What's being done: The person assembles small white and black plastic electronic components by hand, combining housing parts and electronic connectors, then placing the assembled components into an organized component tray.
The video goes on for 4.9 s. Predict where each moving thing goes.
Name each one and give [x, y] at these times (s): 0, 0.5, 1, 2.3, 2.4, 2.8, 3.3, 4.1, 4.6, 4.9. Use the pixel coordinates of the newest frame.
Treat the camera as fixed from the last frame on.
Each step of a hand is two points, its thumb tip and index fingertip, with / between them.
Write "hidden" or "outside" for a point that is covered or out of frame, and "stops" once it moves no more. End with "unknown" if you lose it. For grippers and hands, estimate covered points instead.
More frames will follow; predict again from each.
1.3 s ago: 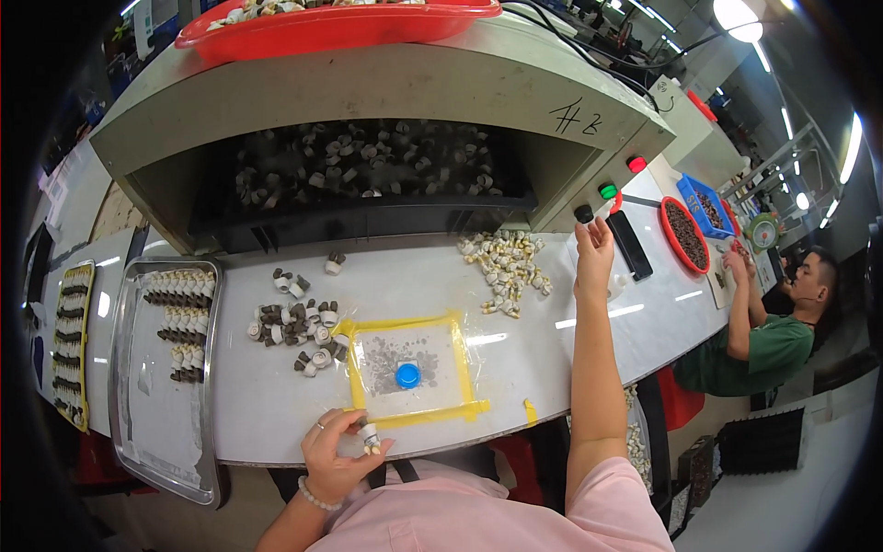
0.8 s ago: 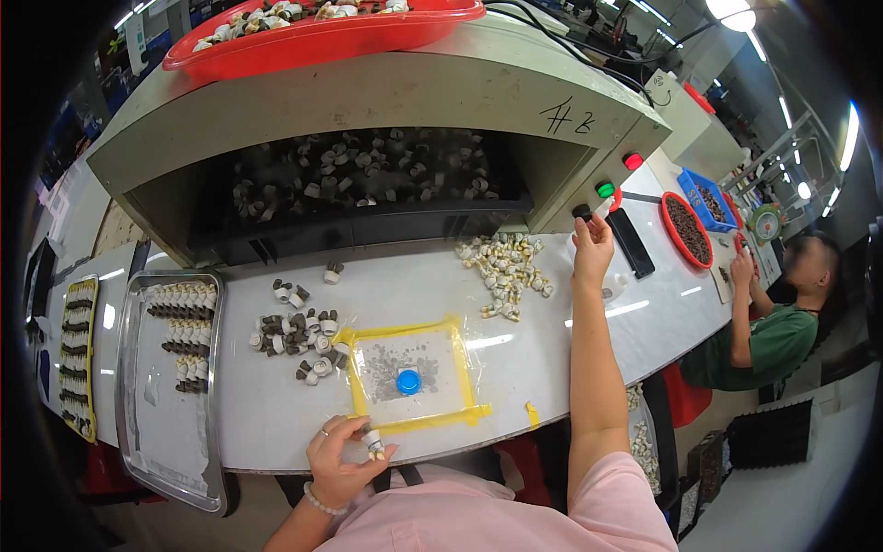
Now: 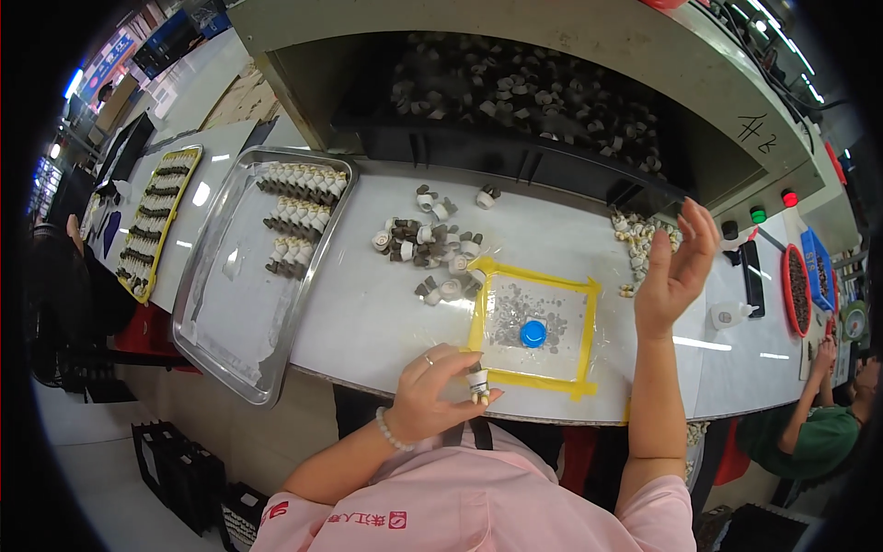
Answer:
assembled white and black component with cream tips: [477, 384] [479, 385] [482, 385] [480, 387] [480, 387] [479, 387] [485, 387] [476, 384] [282, 321] [238, 267]
left hand: [490, 391]/[476, 357] [489, 391]/[473, 359] [488, 389]/[472, 357] [489, 389]/[472, 360] [489, 389]/[472, 360] [488, 388]/[471, 359] [492, 389]/[473, 357] [493, 383]/[476, 352] [318, 304]/[311, 303] [260, 231]/[248, 260]
right hand: [660, 235]/[692, 211] [656, 239]/[678, 217] [647, 240]/[666, 217] stops

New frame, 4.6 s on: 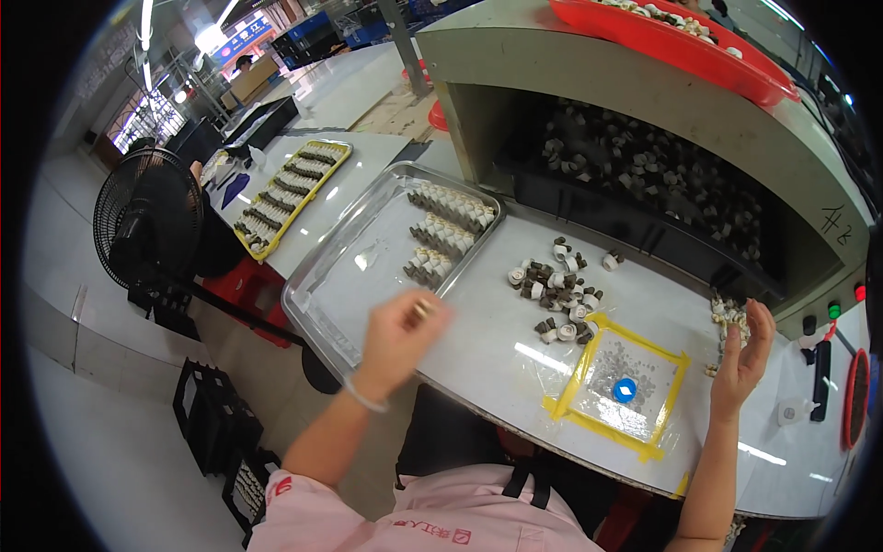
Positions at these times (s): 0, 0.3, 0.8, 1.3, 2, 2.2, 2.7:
assembled white and black component with cream tips: [418, 313] [377, 259] [393, 259] [409, 262] stops
white and black plastic housing: [546, 331] [546, 331] [546, 331] [546, 331] [573, 396] stops
small white and cream connector: [711, 371] [711, 371] [711, 371] [711, 371] [720, 372] [719, 378] [640, 390]
left hand: [446, 313]/[438, 310] [402, 236]/[381, 258] [407, 238]/[391, 259] [523, 348]/[519, 319] [569, 415]/[576, 382] stops
right hand: [737, 329]/[752, 306] [736, 325]/[751, 302] [734, 326]/[750, 301] [743, 327]/[762, 303] [726, 387]/[734, 373] [713, 394]/[722, 375] [640, 404]/[645, 382]

